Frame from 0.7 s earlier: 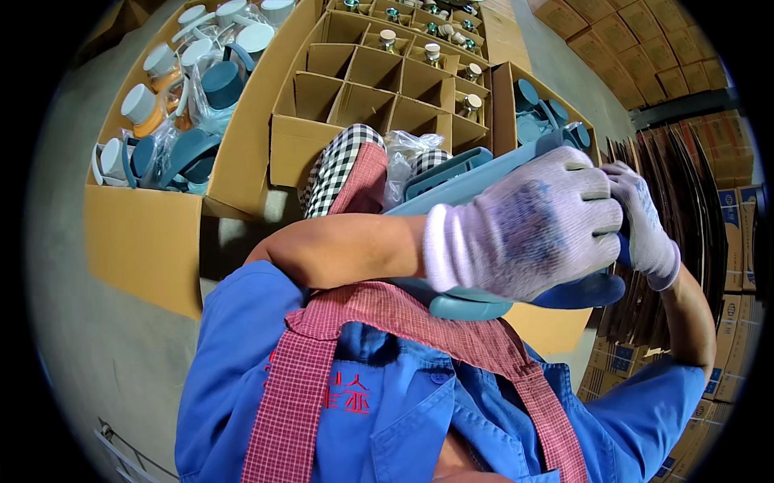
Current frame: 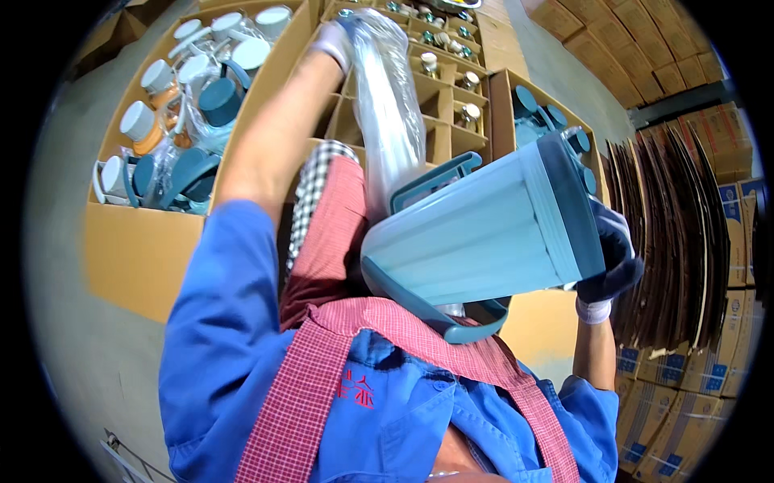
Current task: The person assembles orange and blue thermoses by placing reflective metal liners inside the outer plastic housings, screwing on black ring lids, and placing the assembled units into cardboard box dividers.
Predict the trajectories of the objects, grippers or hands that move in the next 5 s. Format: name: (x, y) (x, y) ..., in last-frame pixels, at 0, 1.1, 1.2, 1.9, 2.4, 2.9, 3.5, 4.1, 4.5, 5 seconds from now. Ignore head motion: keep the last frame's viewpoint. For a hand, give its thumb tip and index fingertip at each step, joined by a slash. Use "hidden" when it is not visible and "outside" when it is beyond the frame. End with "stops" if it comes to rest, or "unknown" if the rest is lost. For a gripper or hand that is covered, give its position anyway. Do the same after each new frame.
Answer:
light blue thermos: (478, 232) (415, 149) (404, 172) (363, 118) (272, 44) (162, 98) (187, 119) (171, 128) stops
clear plastic bag: (387, 109) (403, 89) (395, 102) (324, 63) (268, 51) (157, 104) (188, 123) (171, 139) stops
orange thermos housing: (118, 181) (118, 181) (118, 181) (118, 181) (118, 181) (118, 181) (118, 181) (126, 184) (70, 158) (162, 123)
clear plastic bag: hidden hidden hidden (121, 191) (121, 191) (121, 191) (121, 191) (133, 182) (77, 167) (314, 107)
left hand: (389, 78)/(400, 73) (335, 159)/(339, 139) (329, 233)/(335, 207) (305, 117)/(312, 119) (175, 134)/(171, 133) (133, 182)/(123, 168) (191, 177)/(178, 145) (112, 169)/(96, 178) unknown
right hand: (624, 253)/(585, 216) (459, 246)/(460, 217) (455, 301)/(434, 274) (516, 168)/(485, 193) (434, 38)/(463, 5) (118, 73)/(137, 66) (161, 78)/(160, 79) (231, 183)/(211, 161) (396, 135)/(393, 117) (405, 115)/(408, 109)

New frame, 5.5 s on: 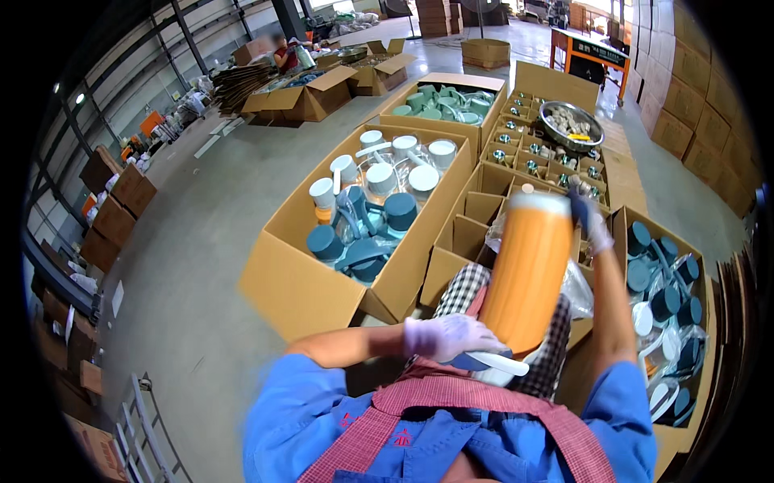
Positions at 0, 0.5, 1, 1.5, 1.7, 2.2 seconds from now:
orange thermos housing: (526, 278) (527, 278) (530, 297) (526, 283) stops
white ring base lid: (541, 199) (547, 205) (547, 216) (556, 193) (549, 196) (580, 222)
left hand: (475, 361)/(503, 347) (528, 185)/(539, 177) (517, 222)/(527, 220) (545, 156)/(556, 154) (526, 152)/(532, 146) (529, 175)/(530, 176)
right hand: (577, 182)/(567, 190) (581, 206)/(571, 190) (579, 208)/(572, 194) (574, 198)/(566, 196) (586, 181)/(561, 189) (608, 206)/(591, 204)

